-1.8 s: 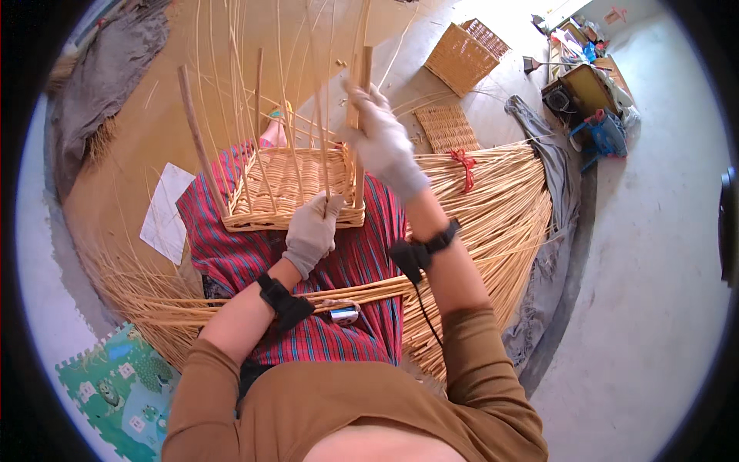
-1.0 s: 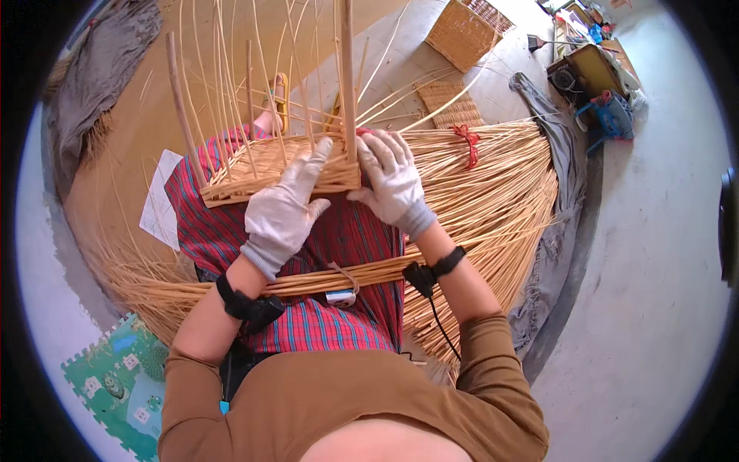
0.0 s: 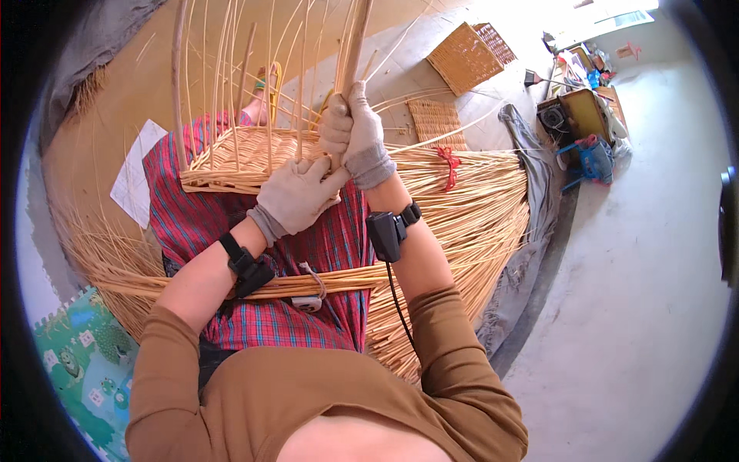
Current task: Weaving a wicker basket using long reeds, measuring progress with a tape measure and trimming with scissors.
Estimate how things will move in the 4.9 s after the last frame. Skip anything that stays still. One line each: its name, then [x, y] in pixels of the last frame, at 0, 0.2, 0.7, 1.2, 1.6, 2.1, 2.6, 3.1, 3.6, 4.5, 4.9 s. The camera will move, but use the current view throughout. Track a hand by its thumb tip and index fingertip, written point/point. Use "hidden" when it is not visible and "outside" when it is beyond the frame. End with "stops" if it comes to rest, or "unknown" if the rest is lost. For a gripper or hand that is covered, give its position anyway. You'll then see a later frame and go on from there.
unfinished wicker basket: [260, 159] [260, 160] [263, 157] [263, 156] [263, 160] [277, 157] [293, 159] [274, 164] [269, 154] [266, 157] [263, 156]
long weaving reed: [433, 140] [433, 140] [442, 152] [480, 169] [207, 268] [154, 124] [407, 58] [425, 87] hidden hidden hidden
long weaving reed: hidden hidden hidden hidden hidden hidden hidden [259, 280] [354, 197] [381, 186] [297, 4]
left hand: [337, 199]/[345, 171] [333, 200]/[340, 174] [333, 201]/[345, 159] [332, 206]/[335, 145] [326, 199]/[325, 169] [270, 140]/[271, 153] [375, 55]/[388, 74] [258, 262]/[263, 251] [247, 216]/[252, 207] [302, 188]/[297, 193] [298, 175]/[296, 190]
right hand: [361, 78]/[339, 110] [359, 83]/[336, 114] [397, 119]/[390, 124] [459, 178]/[431, 177] [285, 206]/[281, 179] [305, 187]/[329, 174] [330, 161]/[340, 156] [336, 170]/[349, 160] [380, 205]/[366, 189] [397, 190]/[404, 189] [297, 68]/[317, 33]

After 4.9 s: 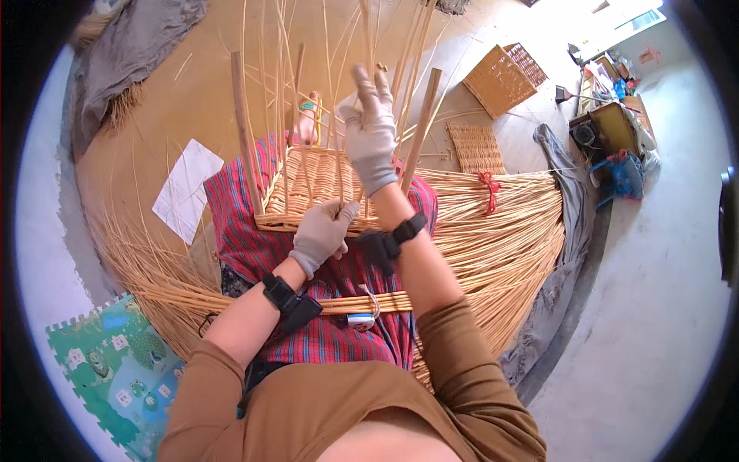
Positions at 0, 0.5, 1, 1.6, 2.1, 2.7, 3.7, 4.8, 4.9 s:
long weaving reed: [368, 52] [492, 256] [496, 231] stops
long weaving reed: hidden hidden [340, 236] [423, 225] [444, 227] [313, 68] [430, 229] [444, 228] [425, 95]
left hand: [356, 205]/[354, 219] [360, 210]/[357, 213] [258, 229]/[260, 223] [289, 216]/[291, 183] [315, 205]/[314, 184] [327, 192]/[330, 209] [335, 207]/[332, 214] [383, 206]/[380, 212] [381, 200]/[378, 210]
right hand: [357, 105]/[374, 72] [438, 250]/[428, 245] [425, 236]/[429, 234] [464, 230]/[467, 226] [431, 222]/[430, 218] [309, 107]/[336, 59] [429, 195]/[426, 179] [444, 178]/[450, 162] [420, 140]/[428, 99]

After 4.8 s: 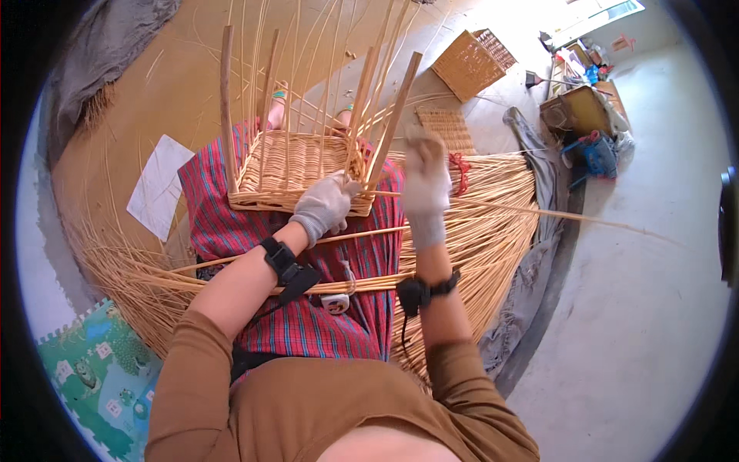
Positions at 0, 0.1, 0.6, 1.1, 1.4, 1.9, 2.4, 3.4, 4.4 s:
small tape measure: [335, 303] [335, 303] [335, 303] [335, 303] [335, 303] [328, 303] [322, 282] [308, 233] [440, 62]
long weaving reed: [416, 194] [388, 62] [465, 105] [524, 151] stops
left hand: [354, 185]/[351, 191] [352, 179]/[349, 189] [333, 200]/[333, 162] [313, 188]/[332, 153] [309, 183]/[333, 151] [288, 276]/[296, 244] [284, 254]/[293, 235] [299, 221]/[307, 220] [232, 37]/[242, 34]
right hand: [413, 152]/[418, 135] [389, 116]/[395, 75] [352, 205]/[368, 163] [327, 198]/[360, 153] [330, 190]/[361, 155] [334, 314]/[324, 305] [346, 308]/[340, 299] [302, 236]/[306, 216] [437, 71]/[426, 60]

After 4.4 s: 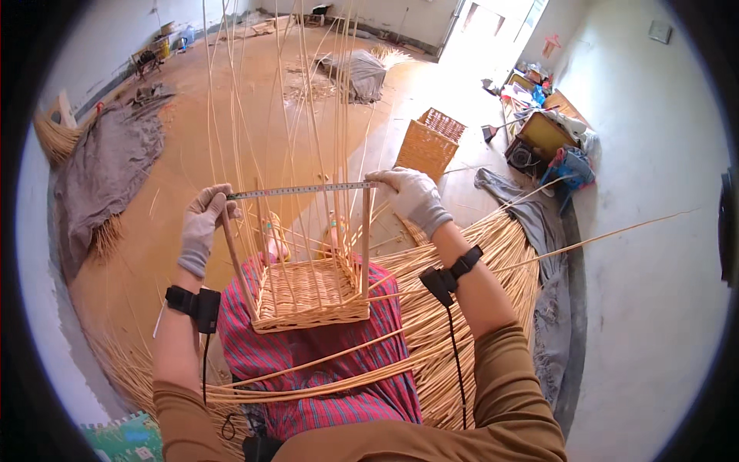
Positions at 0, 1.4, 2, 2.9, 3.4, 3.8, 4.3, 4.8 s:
small tape measure: [379, 182] [364, 389] stops
long weaving reed: [485, 219] [433, 257] [310, 332] [375, 173] [365, 213] hidden hidden hidden
long weaving reed: [346, 350] [346, 350] [346, 350] [346, 350] [346, 350] [312, 358] [353, 318] [384, 313]
left hand: [221, 195]/[227, 190] [352, 310]/[353, 274] [348, 307]/[343, 282] [382, 209]/[373, 208] [250, 301]/[260, 292] [263, 358]/[265, 349] [262, 340]/[261, 332] [265, 341]/[254, 321]
right hand: [383, 185]/[374, 178] [405, 266]/[408, 258] [340, 338]/[333, 331] [354, 285]/[364, 280] [360, 295]/[373, 288] [337, 361]/[339, 352] [370, 321]/[374, 312] [388, 309]/[390, 308]

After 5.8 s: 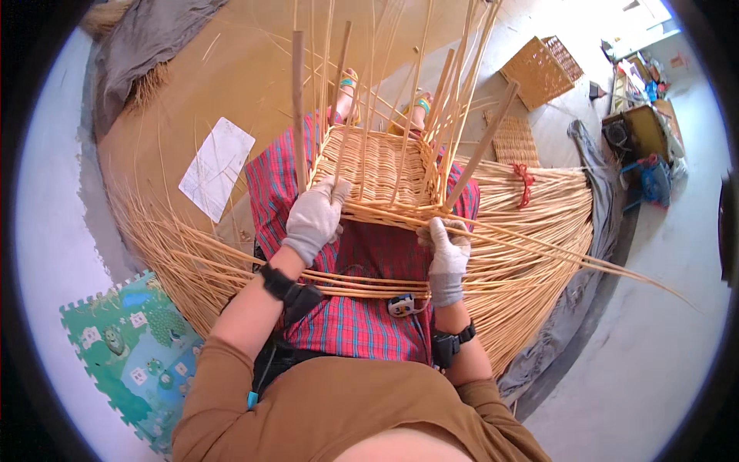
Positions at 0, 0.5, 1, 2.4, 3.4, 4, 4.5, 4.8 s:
long weaving reed: [462, 232] [472, 209] [463, 230] [501, 233] [537, 221] stops
long weaving reed: hidden hidden hidden hidden [386, 243] [393, 384] [328, 395] [340, 388]
left hand: [342, 184]/[340, 190] [352, 199]/[348, 202] [355, 192]/[348, 198] [412, 182]/[404, 166] [262, 195]/[255, 173] [255, 224]/[268, 194] [290, 226]/[267, 183] [288, 154]/[308, 159]
right hand: [436, 221]/[437, 223] [424, 198]/[432, 192] [464, 225]/[460, 209] [491, 226]/[483, 219] [370, 237]/[341, 216] [268, 381]/[270, 351] [271, 330]/[270, 318] [276, 324]/[270, 311]

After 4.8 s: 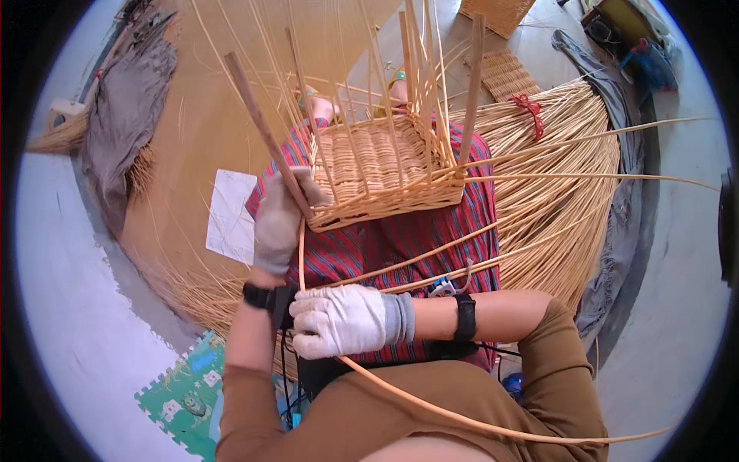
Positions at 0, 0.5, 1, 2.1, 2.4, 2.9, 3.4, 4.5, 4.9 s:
unfinished wicker basket: [379, 171] [371, 170] [373, 162] [370, 162] [377, 163] [374, 166] [373, 165] [365, 162] [367, 162]
long weaving reed: [398, 393] [485, 179] [510, 167] [478, 128] [501, 181] [529, 149] [321, 81] [551, 189] [561, 185]
left hand: [274, 186]/[297, 182] [268, 183]/[310, 202] [345, 213]/[324, 199] [340, 191]/[324, 202] [327, 178]/[326, 196] [351, 185]/[345, 184] [374, 184]/[379, 193] [392, 183]/[377, 183] [375, 178]/[371, 186]
right hand: [321, 349]/[310, 339] [408, 192]/[415, 184] [410, 182]/[419, 174] [400, 174]/[394, 166] [420, 199]/[423, 192] [455, 173]/[469, 160] [357, 156]/[328, 104] [430, 153]/[414, 185] [430, 161]/[412, 195]

